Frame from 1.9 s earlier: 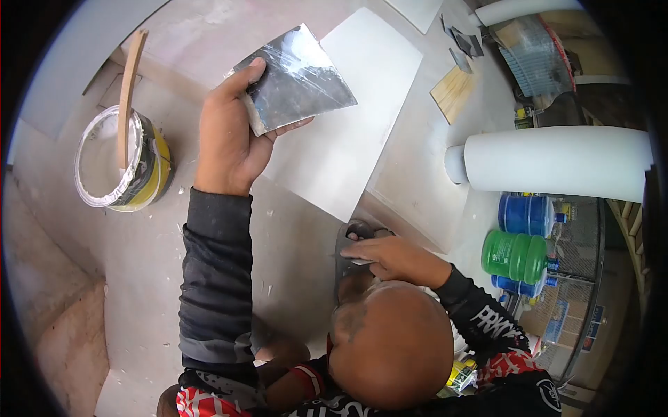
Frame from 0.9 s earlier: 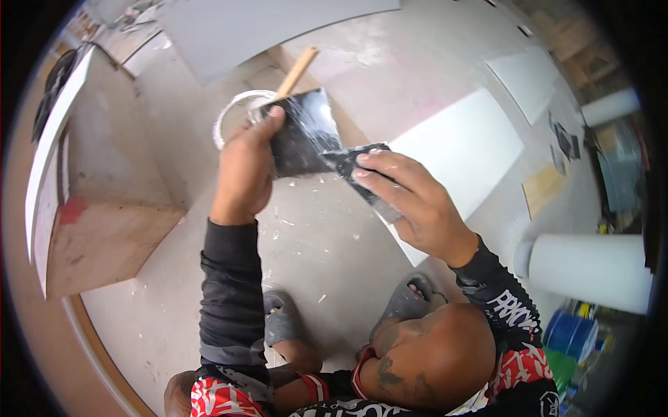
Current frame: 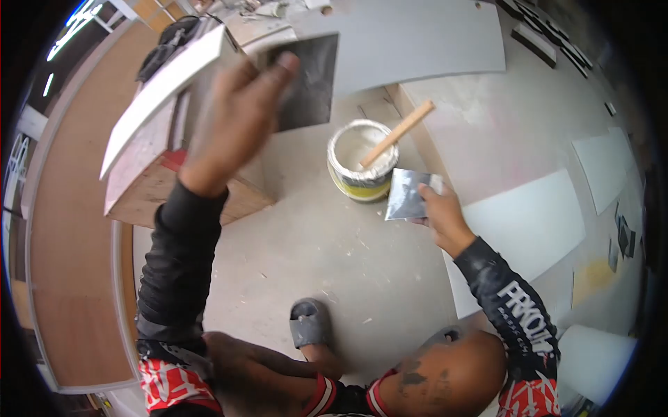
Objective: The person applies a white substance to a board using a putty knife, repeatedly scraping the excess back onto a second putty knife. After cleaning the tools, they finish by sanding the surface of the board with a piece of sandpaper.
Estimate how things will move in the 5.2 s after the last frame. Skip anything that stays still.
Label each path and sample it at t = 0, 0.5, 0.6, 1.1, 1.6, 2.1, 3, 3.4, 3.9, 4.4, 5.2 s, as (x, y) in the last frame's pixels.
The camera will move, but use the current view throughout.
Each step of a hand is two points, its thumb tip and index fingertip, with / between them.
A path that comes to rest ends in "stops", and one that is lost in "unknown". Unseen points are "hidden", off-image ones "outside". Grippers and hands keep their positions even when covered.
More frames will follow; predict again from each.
wide metal putty scraper: (300, 83) (292, 144) (242, 152) (322, 171) (303, 194) (226, 163) (236, 169) (247, 200) (260, 237) (247, 224) (246, 225)
metal putty scraper with pale grip: (411, 195) (331, 168) (318, 202) (359, 148) (321, 167) (312, 175) (328, 164) (318, 202) (295, 231) (264, 234) (273, 218)
left hand: (289, 74)/(287, 68) (290, 168)/(309, 118) (253, 187)/(251, 147) (313, 213)/(336, 173) (299, 201)/(303, 162) (243, 182)/(235, 150) (240, 199)/(236, 156) (227, 194)/(235, 199) (251, 228)/(255, 239) (231, 199)/(236, 210) (233, 199)/(235, 206)
right hand: (419, 182)/(417, 180) (302, 175)/(293, 161) (325, 190)/(319, 189) (377, 141)/(367, 143) (331, 166)/(330, 163) (325, 164)/(333, 159) (329, 169)/(323, 175) (320, 198)/(325, 201) (302, 229)/(303, 219) (279, 240)/(263, 224) (287, 230)/(272, 213)

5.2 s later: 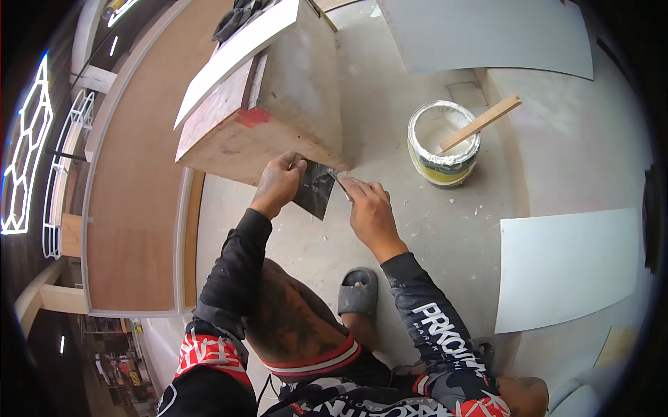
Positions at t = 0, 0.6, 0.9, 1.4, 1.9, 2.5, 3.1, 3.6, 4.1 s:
wide metal putty scraper: (314, 188) (319, 190) (319, 181) (323, 175) (372, 171) (353, 140) (378, 172) (376, 166) (315, 137)
metal putty scraper with pale grip: (341, 186) (334, 188) (331, 189) (379, 190) (392, 188) (368, 177) (394, 140) (395, 142) (363, 198)
left hand: (305, 162)/(306, 168) (311, 161)/(313, 168) (308, 155)/(309, 160) (314, 159)/(312, 157) (357, 187)/(374, 161) (353, 163)/(362, 135) (371, 170)/(381, 145) (365, 169)/(388, 137) (314, 138)/(313, 152)
right hand: (353, 200)/(341, 181) (348, 203)/(336, 182) (351, 203)/(341, 183) (383, 188)/(382, 177) (373, 196)/(369, 202) (388, 168)/(391, 165) (405, 147)/(403, 147) (384, 159)/(383, 165) (355, 193)/(365, 175)

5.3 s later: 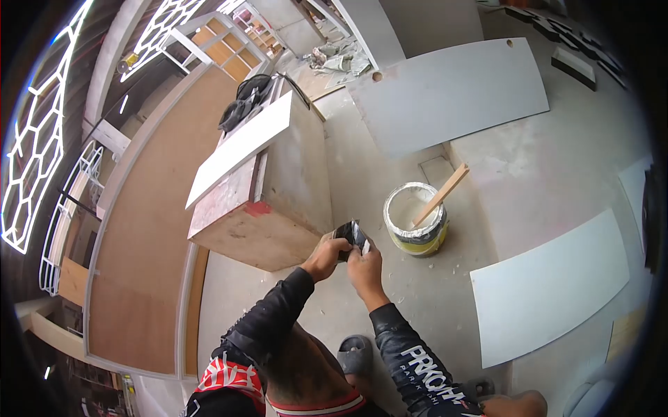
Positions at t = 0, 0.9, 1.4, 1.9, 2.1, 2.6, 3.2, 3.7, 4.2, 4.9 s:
wide metal putty scraper: (343, 239) (318, 223) (331, 256) (358, 251) (365, 250) (356, 250) (353, 250) (356, 246) (326, 237) (348, 243)
metal putty scraper with pale grip: (359, 238) (378, 241) (368, 250) (372, 253) (375, 239) (370, 252) (385, 240) (372, 245) (344, 243) (366, 228)
left hand: (349, 246)/(359, 239) (309, 212)/(314, 223) (337, 247)/(334, 251) (358, 257)/(366, 239) (359, 262)/(369, 243) (359, 256)/(366, 240) (350, 256)/(349, 248) (344, 255)/(354, 232) (329, 238)/(330, 224) (336, 245)/(348, 224)
right hand: (356, 248)/(358, 230) (370, 250)/(380, 238) (367, 260)/(366, 243) (367, 265)/(362, 234) (368, 262)/(363, 230) (366, 262)/(359, 234) (373, 244)/(371, 247) (364, 247)/(362, 258) (350, 243)/(350, 245) (362, 237)/(363, 246)

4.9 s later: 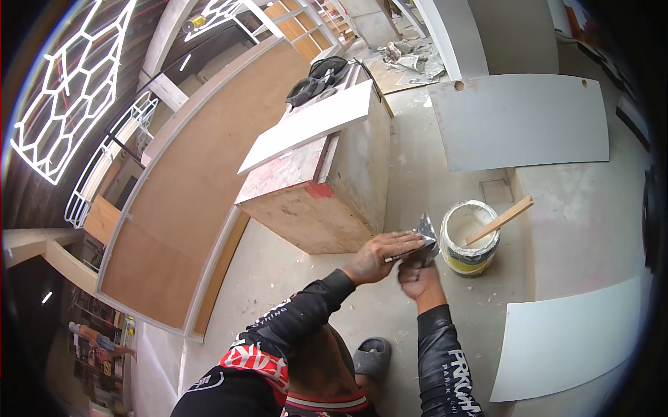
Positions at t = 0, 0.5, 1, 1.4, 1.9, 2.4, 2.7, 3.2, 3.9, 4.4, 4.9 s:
wide metal putty scraper: (409, 248) (364, 226) (368, 248) (381, 241) (403, 244) (385, 244) (393, 237) (401, 239) (387, 220) (387, 267) (419, 256)
metal putty scraper with pale grip: (426, 236) (391, 271) (396, 257) (391, 246) (422, 240) (399, 246) (408, 241) (419, 238) (426, 245) (415, 246) (428, 250)
left hand: (396, 247)/(415, 229) (366, 226)/(364, 236) (372, 245)/(369, 243) (385, 247)/(397, 237) (395, 252)/(408, 245) (392, 253)/(409, 234) (394, 246)/(411, 225) (394, 255)/(414, 233) (380, 215)/(384, 219) (389, 254)/(380, 264) (410, 264)/(422, 248)
right hand: (419, 244)/(418, 253) (392, 264)/(402, 252) (397, 261)/(394, 256) (390, 262)/(388, 239) (411, 254)/(409, 235) (401, 261)/(398, 240) (402, 258)/(399, 236) (411, 256)/(411, 234) (422, 253)/(426, 240) (408, 259)/(413, 236) (412, 270)/(411, 246)

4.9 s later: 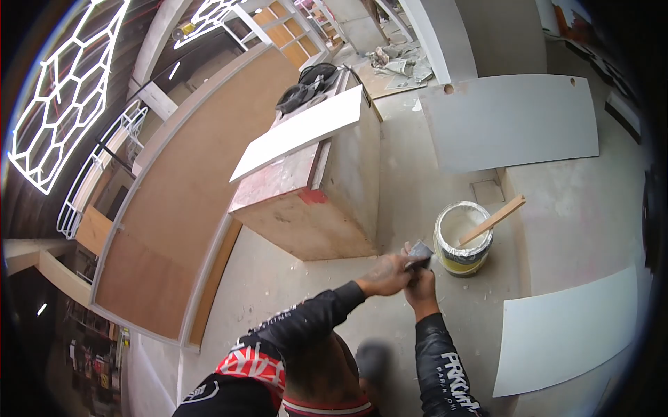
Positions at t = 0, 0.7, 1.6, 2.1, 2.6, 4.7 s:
wide metal putty scraper: (414, 259) (398, 247) (366, 223) (350, 221) (353, 250) hidden
metal putty scraper with pale grip: (423, 252) (410, 254) (418, 249) (407, 244) (396, 252) hidden
white rectangular board: (569, 332) (569, 332) (569, 332) (569, 332) (569, 332) (589, 310)
left hand: (406, 266)/(417, 250) (399, 255)/(411, 236) (369, 234)/(377, 210) (342, 215)/(342, 218) (342, 243)/(349, 249) (499, 330)/(495, 339)
right hand: (408, 272)/(406, 249) (402, 272)/(398, 246) (421, 239)/(413, 240) (416, 242)/(416, 241) (398, 260)/(402, 257) unknown

